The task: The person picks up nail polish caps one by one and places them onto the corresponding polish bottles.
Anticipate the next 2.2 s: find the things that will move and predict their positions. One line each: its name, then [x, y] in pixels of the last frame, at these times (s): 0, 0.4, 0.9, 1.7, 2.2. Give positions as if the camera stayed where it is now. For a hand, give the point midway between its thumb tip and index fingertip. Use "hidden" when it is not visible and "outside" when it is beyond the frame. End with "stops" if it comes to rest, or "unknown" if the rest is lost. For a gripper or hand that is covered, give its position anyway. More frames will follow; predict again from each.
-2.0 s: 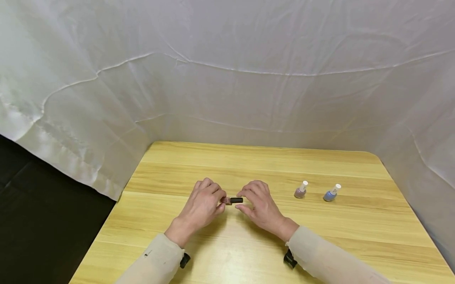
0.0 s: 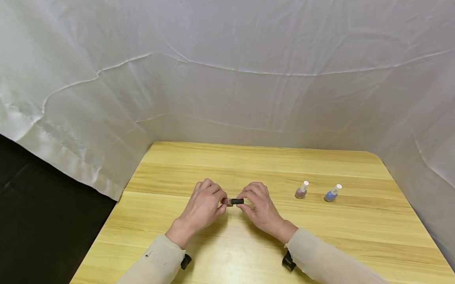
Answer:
left hand: [227, 202] [226, 203] [226, 203] [228, 203] [235, 200]

